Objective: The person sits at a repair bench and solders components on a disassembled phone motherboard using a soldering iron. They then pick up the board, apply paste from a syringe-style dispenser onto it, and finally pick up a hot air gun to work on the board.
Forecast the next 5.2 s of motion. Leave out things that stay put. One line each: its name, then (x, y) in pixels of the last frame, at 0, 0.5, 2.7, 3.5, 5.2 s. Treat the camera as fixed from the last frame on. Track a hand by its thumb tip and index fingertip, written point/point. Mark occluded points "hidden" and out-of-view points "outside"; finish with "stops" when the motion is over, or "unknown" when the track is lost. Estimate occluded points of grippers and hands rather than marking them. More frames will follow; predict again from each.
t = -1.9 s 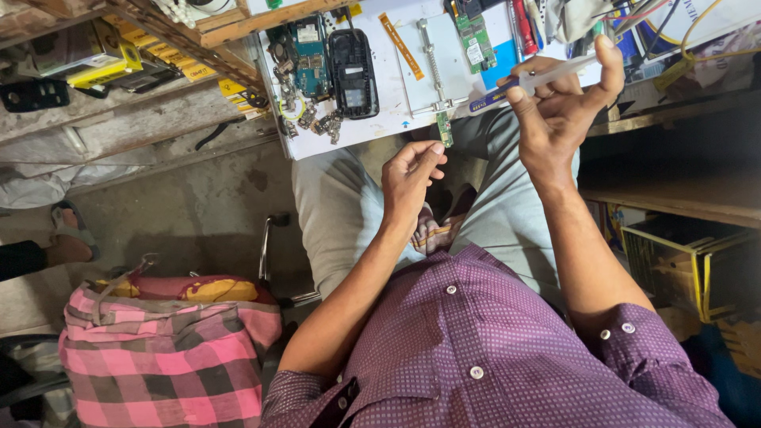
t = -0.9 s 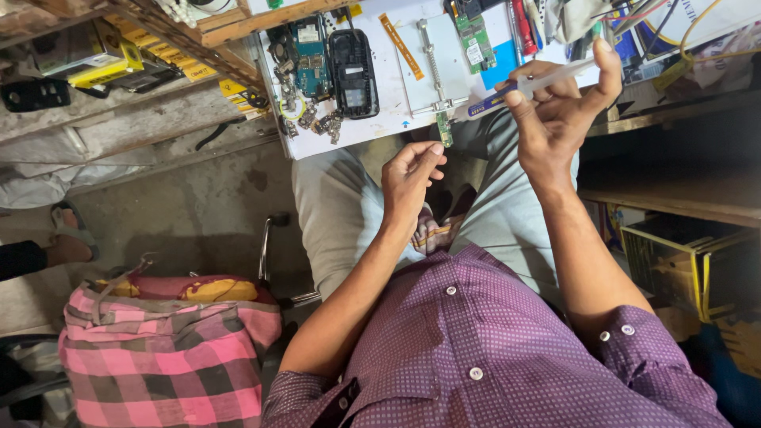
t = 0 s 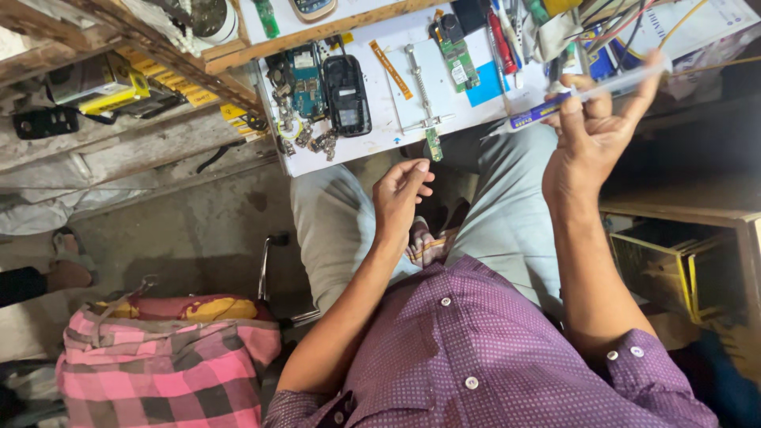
paste syringe with blue label: (577, 100) (534, 103) hidden hidden hidden
left hand: (422, 166)/(427, 163) (415, 171)/(420, 170) (690, 374)/(718, 343) (398, 188)/(392, 198) (404, 194)/(395, 204)
right hand: (566, 95)/(648, 63) (521, 106)/(530, 106) (577, 87)/(557, 64) outside outside

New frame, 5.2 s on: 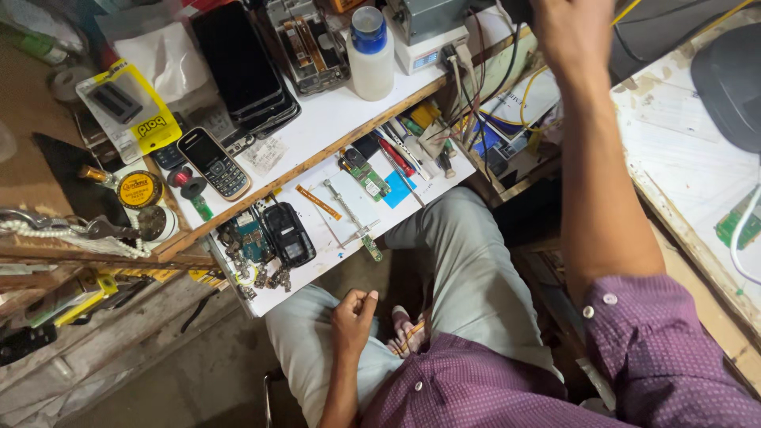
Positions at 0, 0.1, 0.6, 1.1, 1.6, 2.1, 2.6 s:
yellow and black hot air gun: (518, 10) (555, 28) (417, 233) (398, 269) (411, 271) (404, 275) (406, 276)
wooden drawer with papers: (518, 133) (518, 133) (518, 133) (522, 133) (505, 107) stops
left hand: (374, 294)/(370, 305) (378, 294)/(374, 304) (432, 274)/(431, 252) (426, 305)/(422, 269) (437, 312)/(437, 279) (432, 317)/(435, 282) (429, 316)/(431, 279)
right hand: outside/(557, 1) (569, 24)/(573, 28) (451, 293)/(444, 267) (525, 191)/(548, 162) (483, 127)/(495, 92) (528, 108)/(532, 97) (536, 64)/(537, 53)

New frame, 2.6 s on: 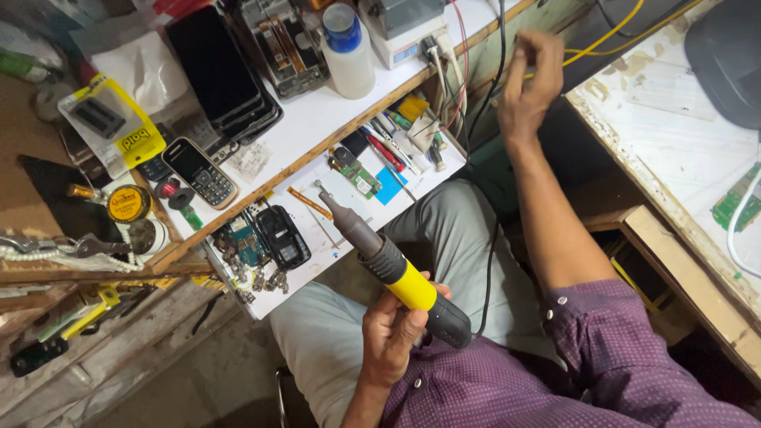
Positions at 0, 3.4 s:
left hand: (422, 313)/(425, 275) (417, 298)/(418, 265)

